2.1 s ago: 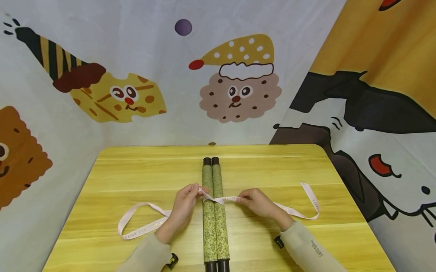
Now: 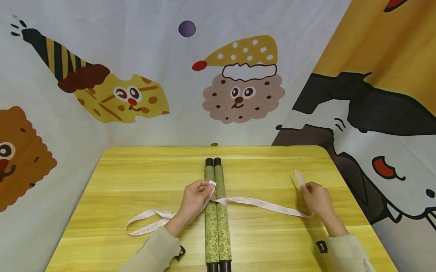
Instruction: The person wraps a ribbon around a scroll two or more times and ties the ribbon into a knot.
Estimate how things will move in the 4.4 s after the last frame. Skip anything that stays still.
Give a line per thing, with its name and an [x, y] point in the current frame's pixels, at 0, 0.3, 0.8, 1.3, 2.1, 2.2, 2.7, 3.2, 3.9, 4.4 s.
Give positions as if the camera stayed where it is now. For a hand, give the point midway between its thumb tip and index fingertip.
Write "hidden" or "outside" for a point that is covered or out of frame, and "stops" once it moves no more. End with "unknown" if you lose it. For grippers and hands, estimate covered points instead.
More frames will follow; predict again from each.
left hand: [215, 188] [216, 188] [219, 190] [219, 192] [217, 187] [218, 187] [209, 185] [204, 186] [194, 203] [178, 231]
right hand: [304, 189] [273, 181] [224, 179] [200, 179] [216, 187] [216, 189] stops

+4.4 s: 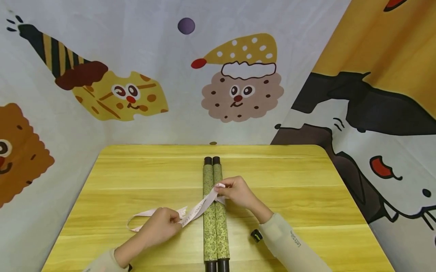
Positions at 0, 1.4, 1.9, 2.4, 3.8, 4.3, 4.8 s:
left hand: [176, 230] [238, 227] [233, 220] [216, 190] [214, 194] stops
right hand: [215, 191] [214, 191] [213, 193] [213, 193] [230, 219] [258, 221] [275, 221]

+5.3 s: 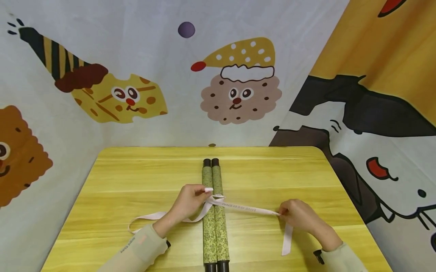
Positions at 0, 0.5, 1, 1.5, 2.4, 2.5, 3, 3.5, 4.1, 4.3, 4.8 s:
right hand: [282, 218] [290, 210] [257, 207] [220, 212] [231, 214] [233, 214] [232, 209] [226, 210] [225, 210] [228, 208] [231, 207]

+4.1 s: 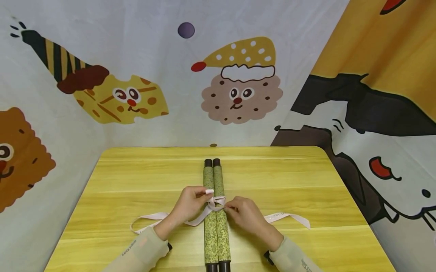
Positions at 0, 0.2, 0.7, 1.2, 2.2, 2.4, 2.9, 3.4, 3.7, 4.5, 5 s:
right hand: [226, 210] [229, 208] [232, 207] [226, 209] [228, 207] [229, 205] [227, 202] [224, 201] [223, 201] [221, 205] [221, 205]

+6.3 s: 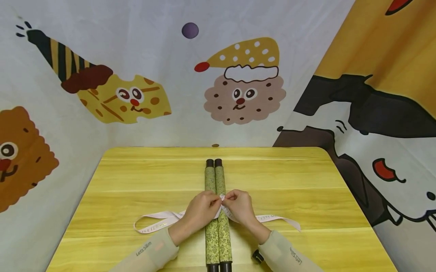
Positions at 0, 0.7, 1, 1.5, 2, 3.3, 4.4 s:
left hand: [222, 203] [219, 201] [217, 198] [220, 199] [218, 201] [220, 218] [212, 215]

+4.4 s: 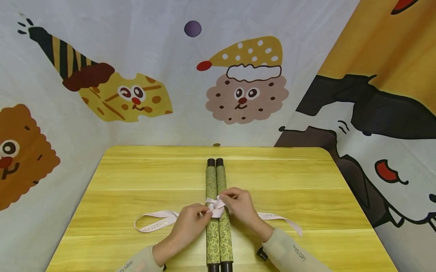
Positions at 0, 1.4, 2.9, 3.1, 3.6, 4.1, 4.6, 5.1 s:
left hand: [213, 215] [198, 211] [205, 207] [210, 210] [205, 210] [198, 207] [196, 205] [196, 204]
right hand: [222, 197] [241, 193] [243, 195] [243, 195] [244, 196] [251, 196] [253, 197] [254, 198]

